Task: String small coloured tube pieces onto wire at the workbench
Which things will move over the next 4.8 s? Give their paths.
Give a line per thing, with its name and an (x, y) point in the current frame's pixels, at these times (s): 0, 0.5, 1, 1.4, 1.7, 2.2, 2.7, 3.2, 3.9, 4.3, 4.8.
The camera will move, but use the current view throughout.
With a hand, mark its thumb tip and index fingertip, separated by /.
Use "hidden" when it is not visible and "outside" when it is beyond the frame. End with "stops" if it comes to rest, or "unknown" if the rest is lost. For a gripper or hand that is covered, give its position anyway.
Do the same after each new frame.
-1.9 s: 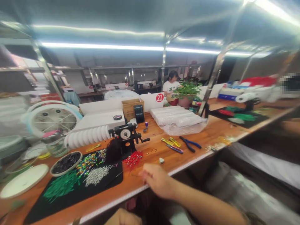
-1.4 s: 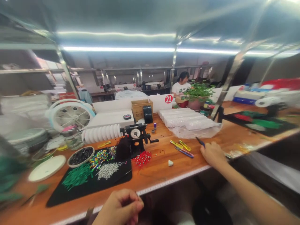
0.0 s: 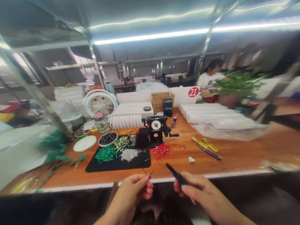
blue-handled pliers: (180, 179) (223, 146) (239, 147) stops
purple thread snips: (210, 152) (210, 152) (210, 152) (210, 152) (210, 152) (210, 152) (203, 144) (198, 149) hidden hidden (194, 141)
small yellow tool: (199, 142) (199, 142) (199, 142) (199, 142) (199, 142) (199, 142) (199, 142) (199, 142) (199, 142) (199, 142) (194, 135)
thin wire with dark tube pieces: (149, 176) (154, 181) (157, 183) (160, 185) (160, 199) (164, 184) (172, 170) (186, 154) (186, 140) stops
left hand: (154, 177)/(151, 183) (157, 184)/(151, 179) (152, 201)/(162, 189) (152, 199)/(155, 202) (157, 211)/(156, 217) (166, 202)/(166, 203) (180, 176)/(168, 180) (195, 159)/(186, 161) (188, 142)/(185, 146) (191, 141)/(190, 143) (187, 137)/(185, 141)
right hand: (179, 187)/(175, 195) (220, 153)/(223, 157) (203, 163)/(203, 156) (165, 195)/(163, 201) (160, 215)/(166, 215) (166, 194)/(169, 203) (208, 146)/(206, 146) (190, 150)/(187, 152) (197, 142)/(196, 154) (196, 140)/(192, 149) (194, 137)/(195, 138)

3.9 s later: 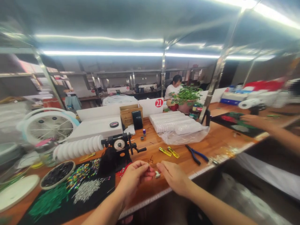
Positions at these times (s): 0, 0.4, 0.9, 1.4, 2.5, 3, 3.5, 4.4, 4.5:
purple thread snips: hidden hidden (161, 158) hidden (171, 159) stops
small yellow tool: (165, 151) (165, 151) (162, 150) (156, 145) (153, 149) stops
thin wire with dark tube pieces: (150, 162) (154, 158) (153, 159) (146, 148) (151, 146) stops
left hand: (151, 164)/(150, 168) (156, 161)/(155, 164) (153, 156)/(151, 161) (147, 150)/(147, 152) (149, 148)/(153, 150) stops
right hand: (159, 162)/(161, 175) (160, 159)/(159, 169) (161, 153)/(163, 153) (156, 146)/(153, 151) (155, 146)/(153, 153) unknown

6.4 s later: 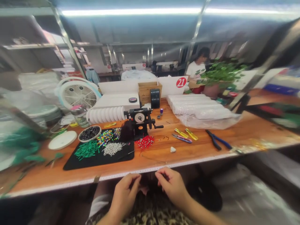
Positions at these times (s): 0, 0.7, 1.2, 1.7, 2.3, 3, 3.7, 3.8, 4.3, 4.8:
thin wire with dark tube pieces: (149, 173) (150, 172) (150, 171) (150, 171) (150, 172) (146, 163) (147, 169) (145, 169) (144, 170) (140, 164)
left hand: (140, 178)/(142, 179) (142, 176)/(143, 179) (142, 177)/(145, 182) (142, 176)/(144, 182) (142, 176)/(144, 181) (132, 163)/(132, 172) (146, 170)/(145, 177) (147, 171)/(148, 178) (144, 171)/(144, 176) (143, 167)/(139, 174)
right hand: (157, 173)/(157, 179) (157, 170)/(159, 180) (157, 170)/(158, 179) (157, 171)/(159, 180) (157, 170)/(158, 178) (147, 167)/(150, 175) (150, 172)/(150, 165) (151, 168)/(150, 170) (143, 164)/(148, 168) (144, 154)/(146, 160)

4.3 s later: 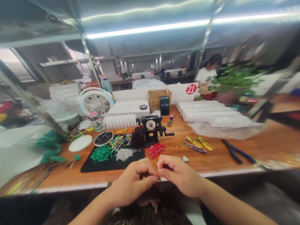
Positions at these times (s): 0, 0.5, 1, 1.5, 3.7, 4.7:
thin wire with dark tube pieces: (158, 176) (155, 170) (150, 169) (151, 171) hidden (100, 171)
left hand: (159, 177)/(159, 183) (158, 173)/(154, 180) (151, 172)/(148, 178) (151, 171)/(148, 179) unknown
right hand: (158, 170)/(162, 175) (158, 160)/(160, 166) (151, 169)/(149, 173) (151, 168)/(151, 178) (122, 149)/(127, 147) (143, 150)/(142, 153)

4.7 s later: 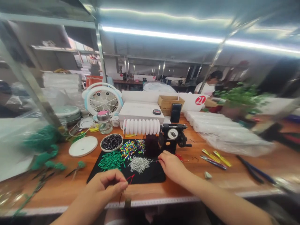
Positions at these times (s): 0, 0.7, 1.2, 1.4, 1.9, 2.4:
thin wire with dark tube pieces: (125, 186) (127, 153) (135, 149) (132, 143) (127, 123) (129, 125)
left hand: (127, 182)/(120, 192) (127, 152)/(123, 159) (134, 149)/(132, 154) (131, 146)/(128, 151) (126, 125)/(126, 128) (127, 130)/(128, 132)
right hand: (161, 158)/(160, 162) (160, 160)/(156, 162) (141, 142)/(140, 146) (140, 138)/(139, 142) (132, 121)/(131, 121) (131, 119)/(130, 119)

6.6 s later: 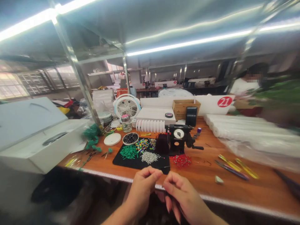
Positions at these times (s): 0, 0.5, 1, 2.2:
small green clump of stoppers: (110, 150) (117, 149) (123, 148) (171, 145)
left hand: (160, 170)/(157, 178) (121, 157)/(122, 157) (127, 151)/(128, 153) (175, 153)/(169, 160)

